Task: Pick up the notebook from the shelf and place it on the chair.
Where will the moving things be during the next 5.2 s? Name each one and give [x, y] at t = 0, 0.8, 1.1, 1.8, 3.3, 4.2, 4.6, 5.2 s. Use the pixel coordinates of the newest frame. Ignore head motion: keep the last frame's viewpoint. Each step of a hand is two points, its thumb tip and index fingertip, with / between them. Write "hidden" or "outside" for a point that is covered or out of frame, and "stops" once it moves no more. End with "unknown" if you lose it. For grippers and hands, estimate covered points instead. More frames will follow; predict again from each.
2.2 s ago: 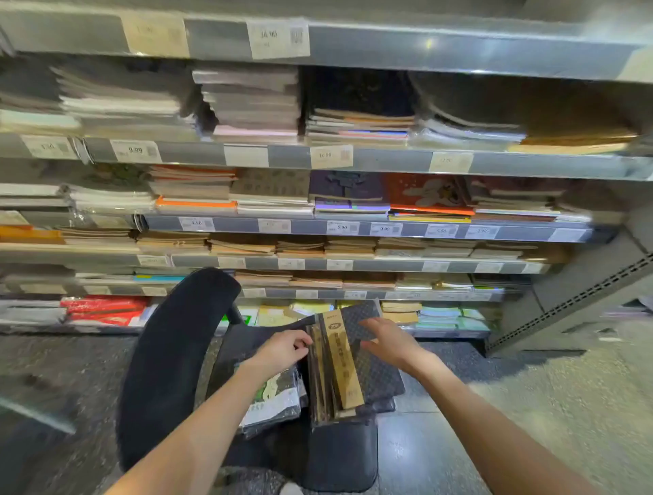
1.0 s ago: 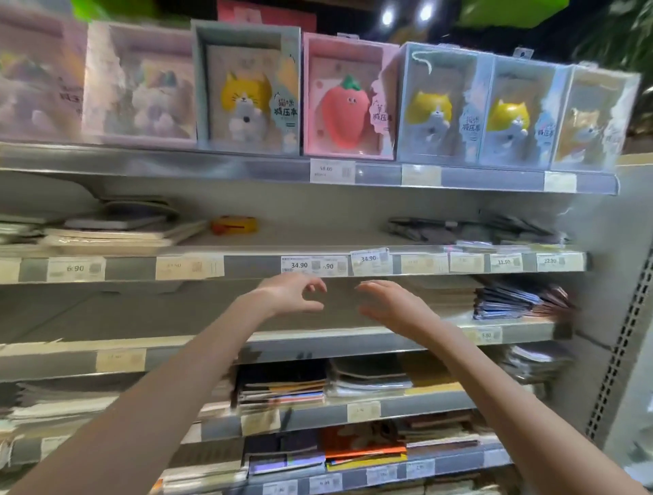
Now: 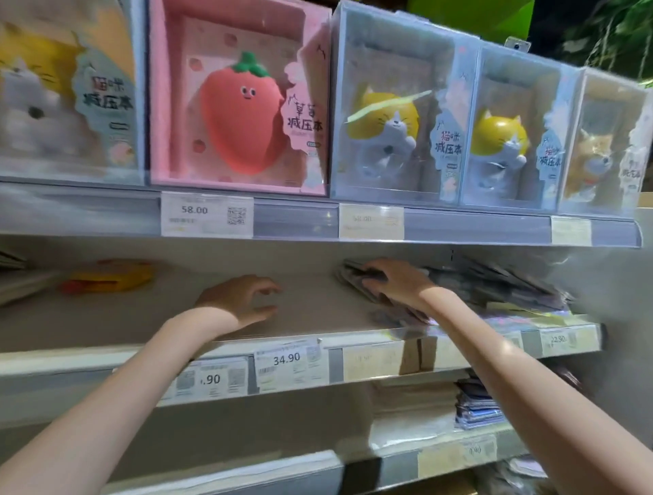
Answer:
black notebook with white rabbit and green letters: [365, 272] [355, 267] [329, 269] [249, 309] outside hidden hidden outside
left hand: [281, 307]/[286, 289] [279, 304]/[284, 285] [294, 302]/[301, 254] [200, 330]/[219, 302] outside unknown
right hand: [359, 278]/[357, 263] [362, 274]/[354, 261] [344, 276]/[331, 257] [263, 336]/[255, 280] outside outside outside outside

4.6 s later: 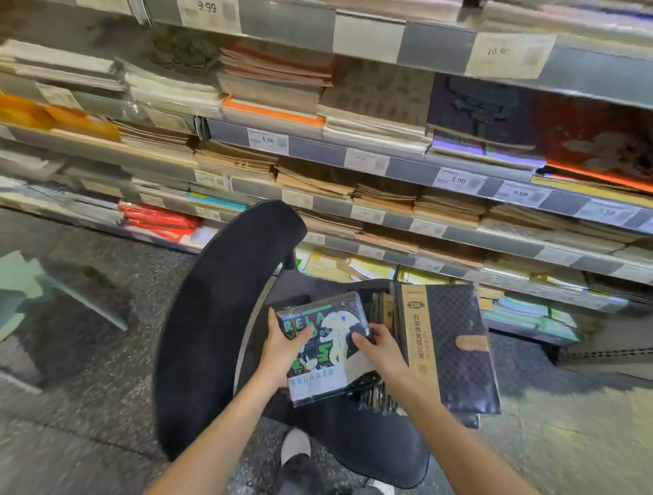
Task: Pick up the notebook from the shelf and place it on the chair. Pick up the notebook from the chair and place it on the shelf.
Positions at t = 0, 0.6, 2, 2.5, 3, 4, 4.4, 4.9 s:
bundle of black checkered notebooks with tan bands: [447, 347] [447, 347] [437, 345] [435, 346] [467, 319] hidden hidden hidden
left hand: [313, 326]/[272, 305] [335, 317]/[316, 289] [416, 365]/[381, 330] [418, 377]/[397, 349] [437, 359]/[419, 321] unknown
right hand: [353, 333]/[361, 326] [357, 315]/[366, 294] [442, 343]/[457, 323] [446, 347]/[449, 335] [480, 320]/[478, 308] unknown

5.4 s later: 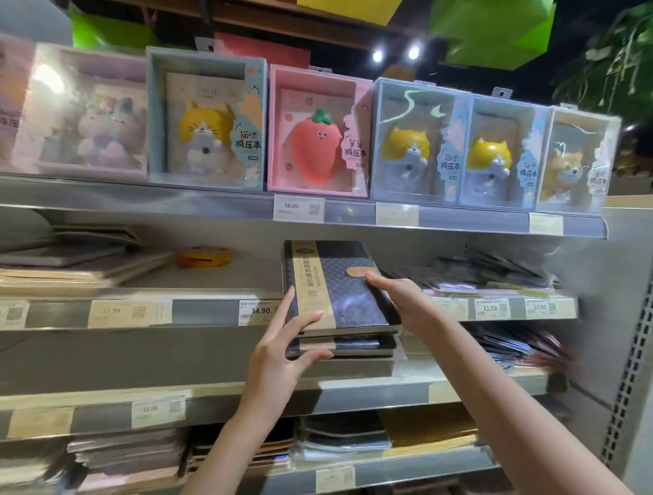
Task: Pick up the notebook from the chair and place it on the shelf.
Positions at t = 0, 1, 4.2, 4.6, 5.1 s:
bundle of black checkered notebooks with tan bands: [340, 294] [355, 271] [329, 266] [331, 271] [322, 270]
left hand: [330, 353]/[328, 316] [346, 271]/[334, 254] [315, 266]/[304, 272] [323, 277]/[297, 288] [301, 282]/[311, 268]
right hand: [362, 274]/[358, 284] [363, 279]/[371, 254] [401, 279]/[382, 262] [348, 291]/[345, 266] [353, 296]/[349, 269]

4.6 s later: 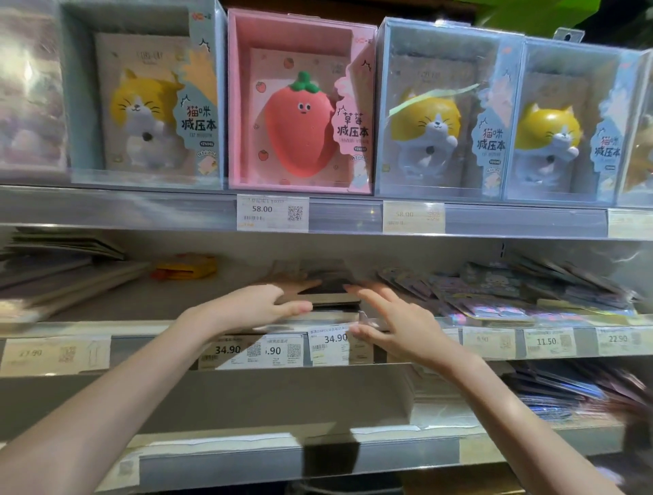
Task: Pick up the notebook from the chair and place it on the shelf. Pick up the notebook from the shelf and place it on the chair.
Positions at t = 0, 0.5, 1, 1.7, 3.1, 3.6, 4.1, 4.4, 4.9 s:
bundle of black checkered notebooks with tan bands: [321, 297] [307, 298] [273, 315] stops
left hand: [314, 302]/[281, 315] [279, 313]/[295, 292] [202, 472]/[227, 425] outside outside outside outside outside outside
right hand: [347, 322]/[344, 285] [353, 328]/[349, 290] [293, 468]/[286, 412] outside outside outside outside outside outside

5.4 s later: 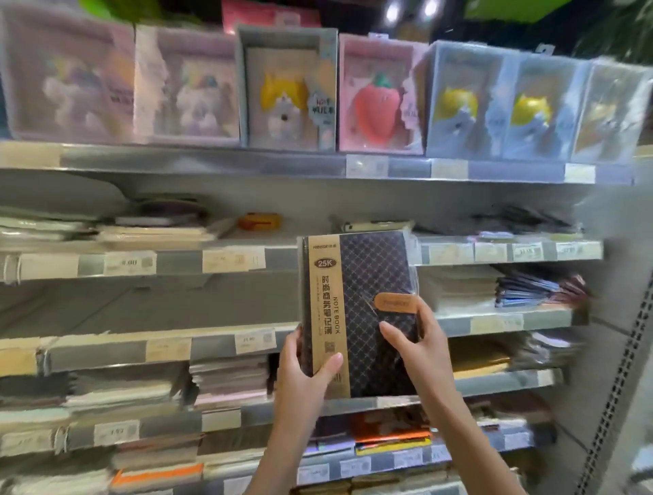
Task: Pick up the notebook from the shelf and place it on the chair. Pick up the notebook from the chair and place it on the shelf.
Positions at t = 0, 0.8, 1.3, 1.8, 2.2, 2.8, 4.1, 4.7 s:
bundle of black checkered notebooks with tan bands: [360, 314] [375, 229] [376, 218] [379, 205] [373, 206] stops
left hand: [340, 349]/[307, 321] [357, 248]/[339, 240] [345, 206]/[319, 210] [346, 208]/[332, 200] [344, 212]/[327, 202] [347, 236]/[336, 215] outside/[298, 494] outside
right hand: [379, 322]/[390, 296] [385, 229]/[387, 221] [377, 274]/[387, 236] [377, 233]/[388, 205] [371, 230]/[381, 239] [372, 233]/[382, 214] outside/[347, 484] outside

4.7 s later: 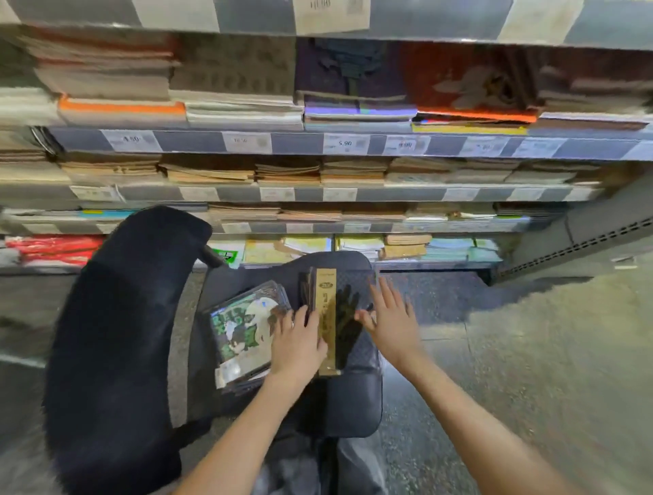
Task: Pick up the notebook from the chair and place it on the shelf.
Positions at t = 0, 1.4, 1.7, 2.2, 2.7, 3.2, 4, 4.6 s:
bundle of black checkered notebooks with tan bands: [344, 320] [353, 316] [356, 302] [386, 198] hidden hidden hidden hidden
left hand: [321, 330]/[316, 300] [350, 329]/[314, 307] [352, 316]/[313, 293] [370, 223]/[309, 178] unknown
right hand: [361, 305]/[372, 279] [366, 305]/[382, 275] [368, 290]/[388, 257] [409, 183]/[462, 120] unknown

